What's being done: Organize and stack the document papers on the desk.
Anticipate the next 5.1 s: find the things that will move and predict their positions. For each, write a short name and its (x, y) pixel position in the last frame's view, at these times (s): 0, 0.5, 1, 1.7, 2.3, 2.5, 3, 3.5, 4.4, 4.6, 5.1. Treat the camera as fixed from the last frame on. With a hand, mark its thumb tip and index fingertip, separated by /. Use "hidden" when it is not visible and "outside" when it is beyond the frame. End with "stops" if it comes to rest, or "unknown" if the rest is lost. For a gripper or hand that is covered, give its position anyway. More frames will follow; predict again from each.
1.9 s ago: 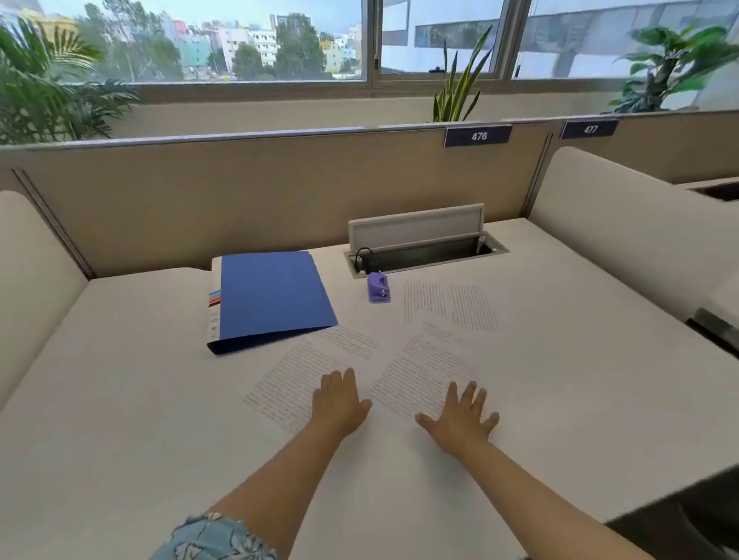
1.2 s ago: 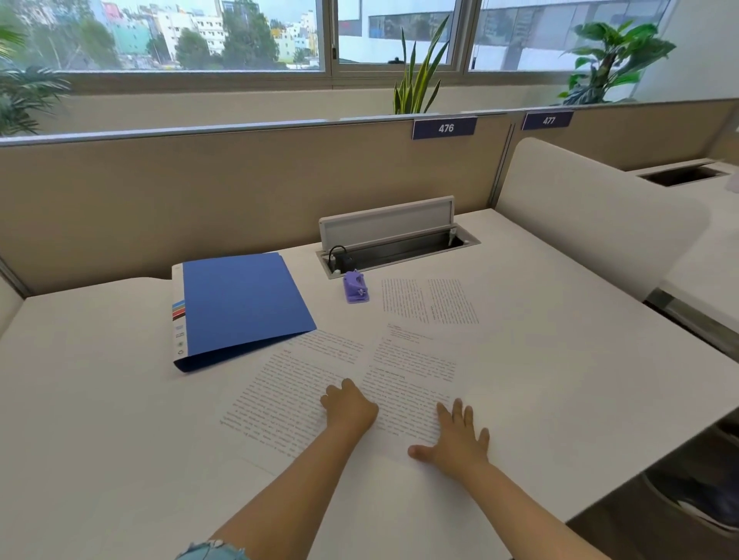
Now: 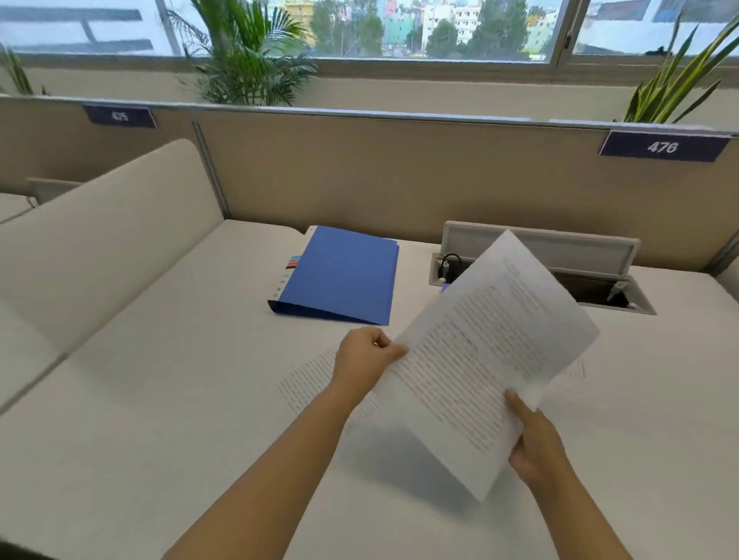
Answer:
printed paper sheet: (487, 356) (474, 386) (510, 434) (449, 465) (434, 441) (437, 410) (422, 333) (420, 336) (401, 394) stops
printed paper sheet: (314, 381) (343, 384) (397, 412) (384, 397) hidden hidden hidden hidden hidden hidden hidden
printed paper sheet: (577, 371) (577, 371) (577, 371) (577, 371) (577, 371) (577, 371) (577, 371) (577, 371) (525, 340) (534, 363) (525, 414)
left hand: (407, 342)/(393, 354) (326, 414)/(296, 366) (381, 443)/(350, 405) (375, 450)/(349, 421) (387, 426)/(394, 422) (391, 394)/(399, 378) (376, 341)/(381, 336) (379, 343)/(384, 341) (377, 398)/(375, 387) stops
right hand: (504, 391)/(495, 379) (507, 409)/(512, 405) (548, 463)/(553, 458) (494, 470)/(492, 469) (469, 451)/(498, 437) (479, 424)/(519, 420) (466, 346)/(469, 345) (454, 356)/(455, 354) (513, 383)/(526, 359) (505, 398)/(523, 382) (525, 402)/(559, 376)

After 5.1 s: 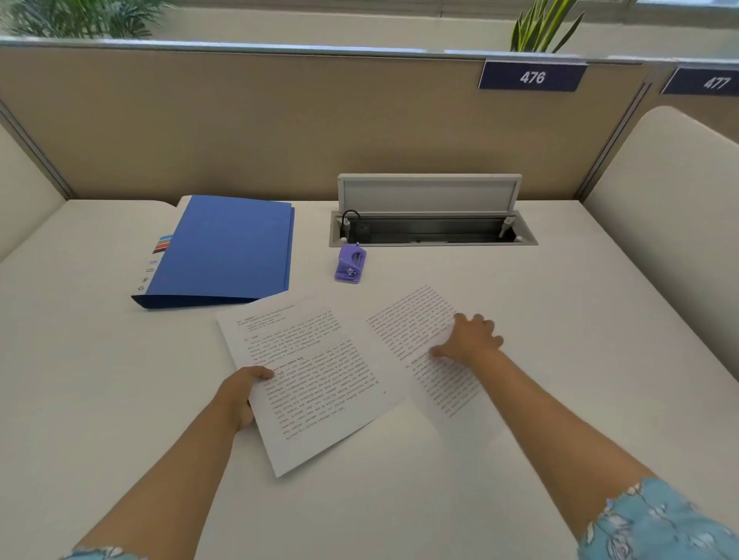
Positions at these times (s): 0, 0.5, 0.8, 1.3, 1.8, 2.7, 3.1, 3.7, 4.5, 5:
printed paper sheet: (308, 369) (307, 370) (308, 370) (305, 371) (259, 458) hidden hidden hidden hidden hidden
printed paper sheet: (439, 356) (444, 358) (445, 357) (391, 290) (300, 359) (255, 370) (218, 313) (231, 314) (251, 339) (275, 330)
left hand: (276, 380)/(277, 371) (277, 381)/(279, 372) (277, 381)/(278, 372) (275, 381)/(275, 370) (244, 391)/(256, 397) (242, 361)/(254, 346) (228, 314)/(232, 304) (225, 313)/(231, 317) (212, 321)/(220, 301) (239, 327)/(236, 316)
right hand: (427, 351)/(457, 319) (438, 356)/(474, 315) (465, 334)/(481, 330) (420, 229)/(414, 233) (379, 317)/(383, 329) (328, 348)/(367, 339) (314, 316)/(322, 303) (310, 316)/(367, 273) (374, 324)/(381, 316) (377, 343)/(384, 328)

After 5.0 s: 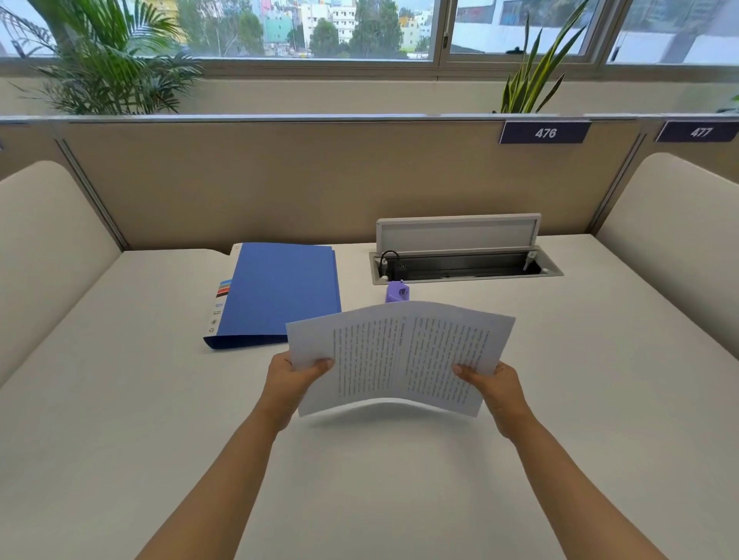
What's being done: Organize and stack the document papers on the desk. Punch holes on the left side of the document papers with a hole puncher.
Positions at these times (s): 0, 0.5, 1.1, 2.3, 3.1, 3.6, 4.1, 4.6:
printed paper sheet: (398, 356) (401, 348) (461, 313) (500, 313) (453, 340) (433, 340) (431, 340) (432, 331)
purple hole punch: (397, 293) (397, 293) (397, 293) (385, 308) (339, 325) (335, 328) (337, 325) (337, 322)
left hand: (331, 360)/(329, 350) (341, 350)/(339, 342) (418, 332)/(410, 323) (389, 307)/(390, 295) (343, 318)/(345, 308) (340, 323)/(343, 312) (336, 309)/(346, 308) (335, 307)/(345, 306)
right hand: (454, 370)/(459, 356) (463, 362)/(496, 349) (488, 336)/(494, 332) (536, 313)/(540, 304) (497, 339)/(497, 327) (472, 340)/(470, 328) (468, 341)/(467, 330) (468, 331)/(468, 321)

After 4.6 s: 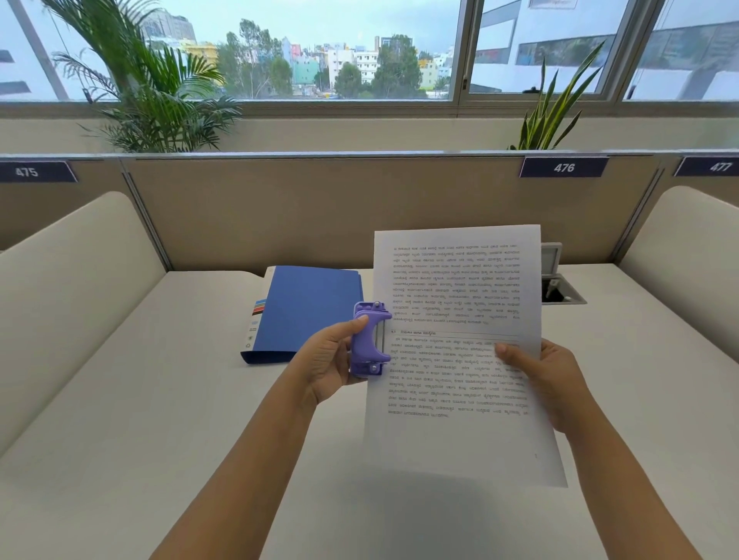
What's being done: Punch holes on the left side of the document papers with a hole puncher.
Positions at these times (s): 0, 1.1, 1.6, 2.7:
printed paper sheet: (460, 349) (459, 347) (448, 354) (441, 359)
purple hole punch: (369, 338) (369, 333) (366, 345) (355, 354)
left hand: (370, 323)/(378, 324) (370, 319)/(376, 318) (356, 298)/(379, 318) (343, 301)/(364, 331)
right hand: (495, 350)/(494, 340) (502, 359)/(491, 341) (482, 355)/(482, 342) (474, 354)/(474, 346)

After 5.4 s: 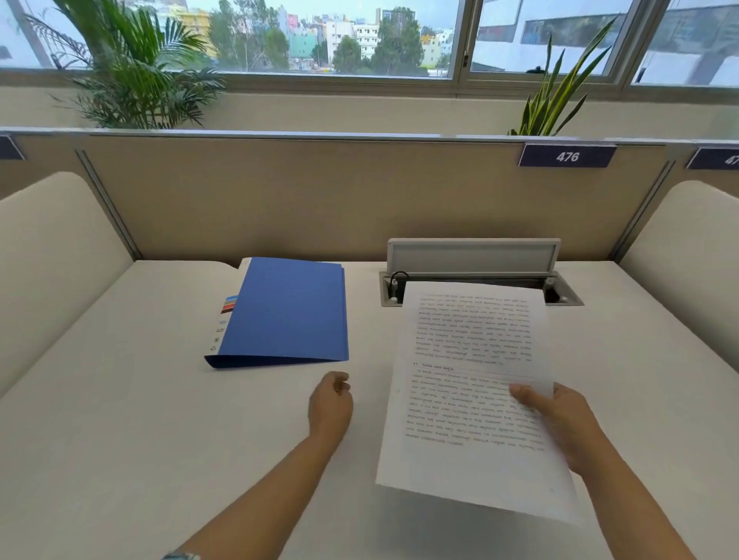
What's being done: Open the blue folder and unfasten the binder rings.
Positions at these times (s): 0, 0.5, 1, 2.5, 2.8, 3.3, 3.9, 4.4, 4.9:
printed paper sheet: (476, 387) (405, 383) (420, 376) stops
blue ring binder: (283, 311) (284, 309) (278, 314) (171, 457) (149, 470) (163, 468) stops
left hand: (342, 396)/(348, 379) (256, 352)/(257, 318) (229, 350)/(233, 319) (79, 528)/(77, 489) (3, 525)/(18, 529) (33, 549)/(18, 518) (178, 467)/(169, 469) (164, 469)/(163, 474) (165, 467)/(159, 472)
right hand: (509, 392)/(508, 386) (429, 379)/(431, 377) (443, 374)/(445, 372) (228, 525)/(280, 456) (240, 543)/(276, 470) (240, 547)/(278, 473) (204, 495)/(199, 453) (186, 469)/(188, 477) (196, 461)/(191, 478)

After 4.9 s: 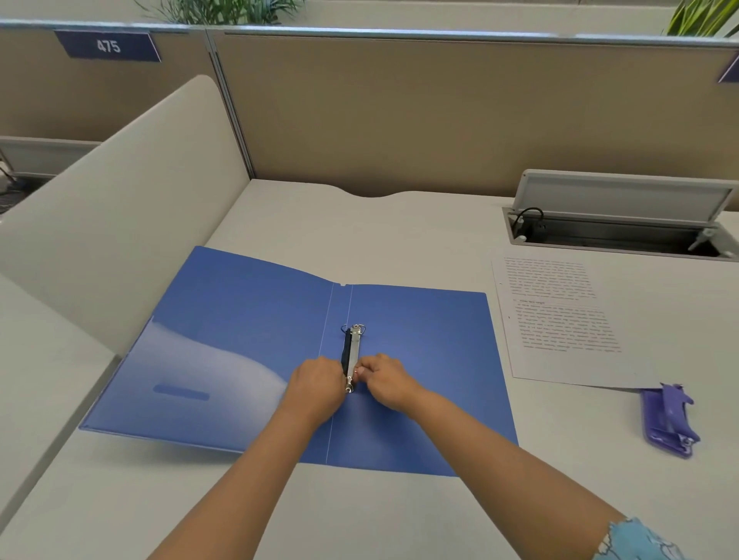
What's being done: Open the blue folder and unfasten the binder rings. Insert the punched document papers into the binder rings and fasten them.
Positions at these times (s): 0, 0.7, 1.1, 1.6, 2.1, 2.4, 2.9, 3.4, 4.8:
printed paper sheet: (563, 315) (563, 315) (563, 315) (563, 315) (563, 315) (563, 315) (559, 317) (551, 315) (435, 351)
black plastic binder bar: (346, 349) (345, 359) (345, 357) (342, 330) (386, 362) (436, 372) (544, 336) (550, 352) (313, 322)
left hand: (337, 369)/(327, 373) (328, 361)/(337, 364) (342, 368)/(337, 366) (341, 353)/(342, 355) (393, 364)/(385, 347) (447, 378)/(450, 377) (538, 355)/(530, 349) (537, 365)/(526, 349) (331, 334)/(337, 336)
right hand: (361, 368)/(354, 382) (426, 377)/(422, 358) (433, 388)/(432, 371) (425, 392)/(428, 373) (434, 383)/(436, 368) (539, 365)/(540, 352) (650, 341)/(654, 339) (621, 335)/(623, 341) (490, 380)/(488, 391)

